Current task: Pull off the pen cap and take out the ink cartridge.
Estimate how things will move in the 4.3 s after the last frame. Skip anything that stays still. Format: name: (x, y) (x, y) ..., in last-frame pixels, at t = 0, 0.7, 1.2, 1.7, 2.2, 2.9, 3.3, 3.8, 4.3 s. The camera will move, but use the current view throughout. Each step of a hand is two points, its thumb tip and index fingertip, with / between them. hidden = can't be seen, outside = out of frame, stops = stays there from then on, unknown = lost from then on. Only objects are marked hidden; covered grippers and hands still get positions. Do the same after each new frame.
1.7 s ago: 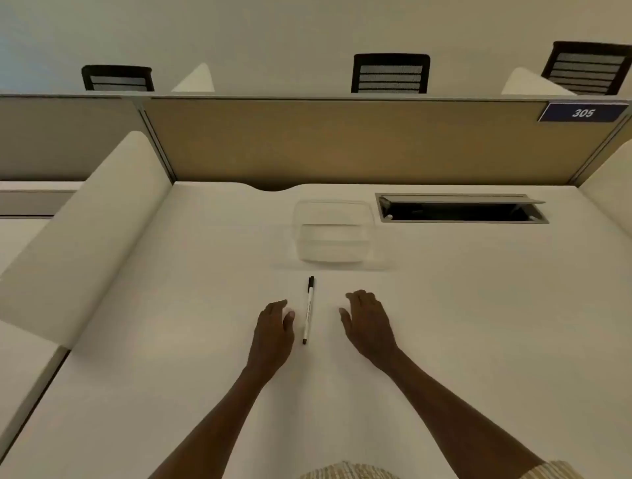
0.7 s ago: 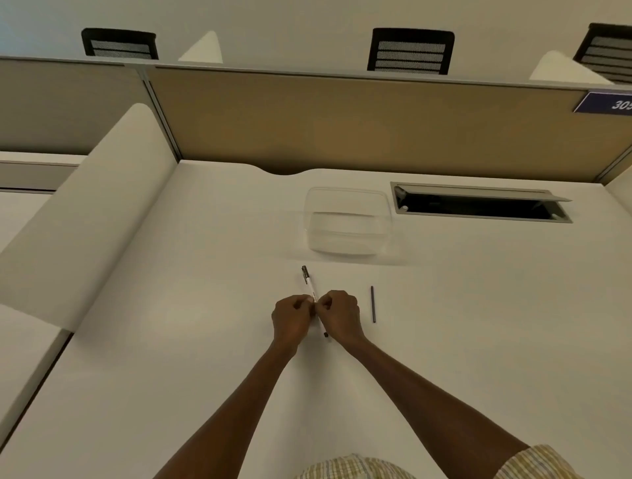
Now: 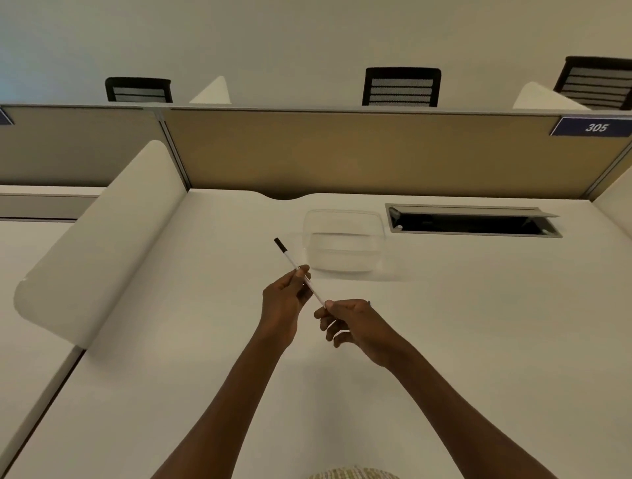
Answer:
white pen with black cap: (299, 272) (296, 259) (284, 265) (291, 256) (279, 259) (289, 253) (278, 262) (282, 256) (276, 267)
right hand: (327, 300)/(315, 319) (327, 293)/(319, 309) (340, 284)/(328, 288) (325, 272)/(313, 299) (328, 276)/(320, 292) (324, 270)/(313, 293) (324, 277)/(318, 290) (320, 268)/(308, 288) (325, 278)/(320, 290)

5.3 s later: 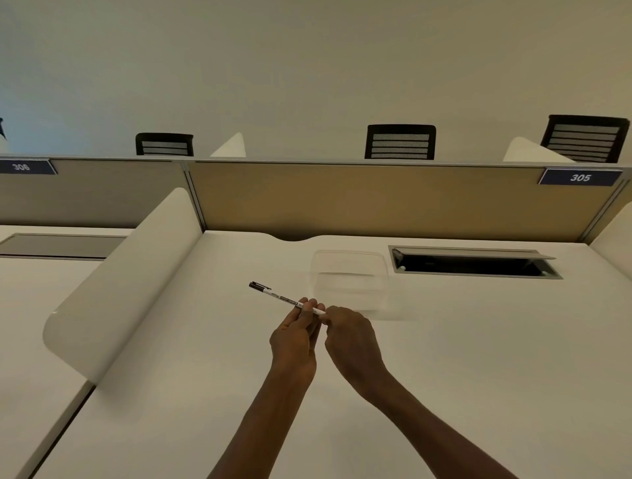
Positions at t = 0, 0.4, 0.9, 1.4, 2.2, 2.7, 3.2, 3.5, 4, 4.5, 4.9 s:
left hand: (312, 307)/(313, 301) (313, 304)/(316, 297) (311, 305)/(310, 296) (308, 303)/(311, 294) (306, 306)/(309, 296) (310, 306)/(312, 297) (306, 305)/(308, 293) (305, 304)/(310, 292) (303, 299)/(304, 293) stops
right hand: (330, 316)/(327, 327) (326, 300)/(315, 325) (327, 312)/(323, 325) (331, 295)/(318, 325) (325, 296)/(313, 316) (321, 302)/(314, 324) (319, 306)/(314, 316) (324, 303)/(315, 318) (315, 302)/(320, 326) (325, 294)/(315, 314) (321, 305)/(314, 312)

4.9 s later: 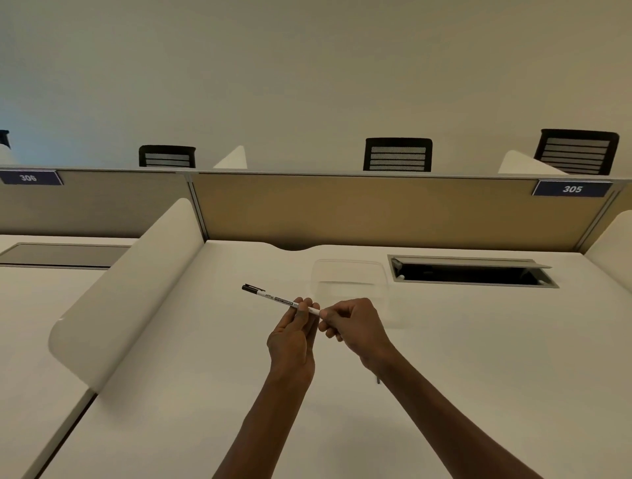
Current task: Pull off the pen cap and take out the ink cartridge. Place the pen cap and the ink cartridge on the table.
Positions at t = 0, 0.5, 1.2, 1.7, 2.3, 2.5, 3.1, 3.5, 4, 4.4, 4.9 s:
white pen with black cap: (281, 300) (282, 301) (276, 314) (276, 317) (279, 318) (280, 318) (281, 320) (279, 320) (278, 320) (277, 328) (275, 333)
short black pen end cap: hidden (329, 313) (320, 313) (322, 315) (326, 315) (326, 316) (326, 315) (325, 316) (329, 314) (341, 320) (351, 345)
left hand: (304, 308)/(306, 301) (303, 306)/(306, 299) (300, 312)/(305, 309) (301, 314)/(305, 312) (302, 315)/(308, 313) (303, 315)/(309, 313) (304, 315)/(310, 314) (303, 316)/(308, 315) (301, 316)/(306, 315) (297, 321)/(303, 321) (294, 326)/(300, 325)
right hand: (322, 311)/(316, 317) (336, 298)/(326, 318) (325, 311)/(323, 304) (330, 311)/(326, 311) (329, 299)/(330, 310) (331, 307)/(330, 316) (328, 313)/(329, 304) (332, 309)/(331, 314) (337, 315)/(334, 307) (357, 328)/(350, 324) (365, 358)/(358, 358)

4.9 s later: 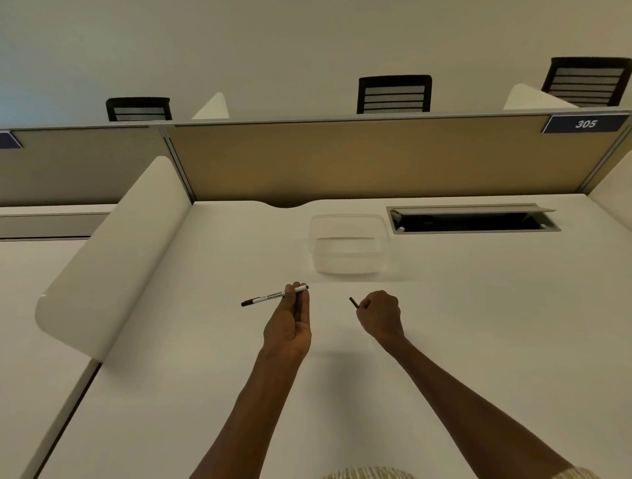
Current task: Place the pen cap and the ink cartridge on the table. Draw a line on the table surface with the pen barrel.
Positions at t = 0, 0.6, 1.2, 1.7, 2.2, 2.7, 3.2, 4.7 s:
white pen with black cap: (275, 295) (276, 298) (280, 297) (299, 295) (329, 298) (343, 293) (356, 291) (317, 303)
short black pen end cap: (354, 302) (352, 313) (356, 317) (356, 317) (356, 317) (356, 317) (356, 317) hidden
left hand: (294, 287)/(301, 286) (293, 290)/(300, 290) (298, 289)/(305, 290) (310, 289)/(316, 292) (329, 292)/(335, 298) (305, 305)/(311, 305) (295, 328)/(272, 307) (294, 328)/(272, 307)
right hand: (368, 313)/(362, 313) (365, 324)/(362, 326) (353, 325)/(364, 327) (351, 299)/(354, 313) (328, 292)/(324, 297) (344, 288)/(345, 292) (363, 283)/(374, 279) (314, 303)/(316, 292)

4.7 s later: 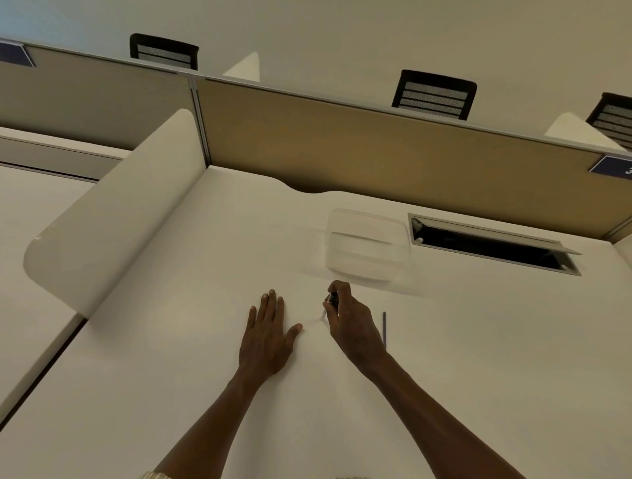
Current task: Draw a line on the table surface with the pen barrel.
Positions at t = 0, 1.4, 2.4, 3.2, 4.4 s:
white pen with black cap: (329, 305) (331, 304) (331, 291) (339, 284) (322, 272)
thin dark ink cartridge: hidden hidden (315, 303) (321, 324) (321, 324)
left hand: (296, 324)/(276, 296) (297, 322)/(276, 295) (296, 323)/(275, 297) (295, 323)/(275, 297) (314, 285)/(315, 278)
right hand: (325, 304)/(331, 294) (339, 311)/(329, 307) (335, 291)/(335, 284) (341, 283)/(344, 271) (325, 267)/(325, 251)

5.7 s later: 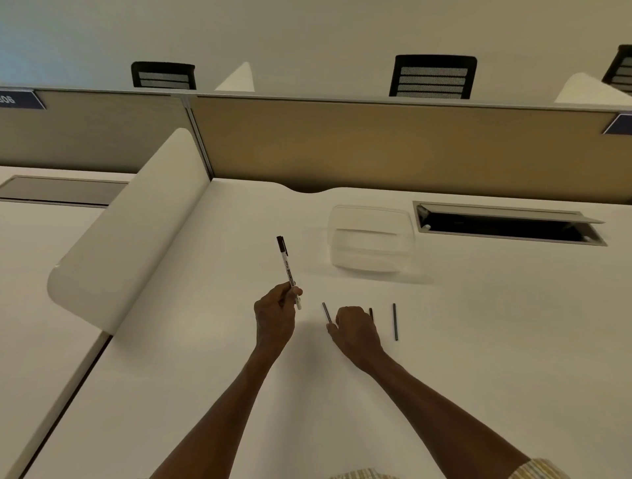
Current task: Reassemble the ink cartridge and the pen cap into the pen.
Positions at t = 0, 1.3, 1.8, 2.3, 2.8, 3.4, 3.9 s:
white pen with black cap: (289, 273) (294, 270) (295, 264) (308, 253) (313, 260) (306, 275) (306, 280)
thin dark ink cartridge: (327, 314) (363, 222) (361, 236) (361, 224) (367, 231) stops
left hand: (294, 290)/(300, 289) (296, 288)/(303, 283) (299, 280)/(307, 275) (309, 269)/(318, 263) (318, 276)/(324, 273) (314, 291)/(322, 290) (316, 292)/(324, 293)
right hand: (330, 322)/(341, 325) (375, 225)/(379, 226) (379, 229)/(378, 235) (370, 217)/(373, 225) (387, 246)/(388, 250) (391, 315)/(407, 321) (405, 323)/(407, 326)

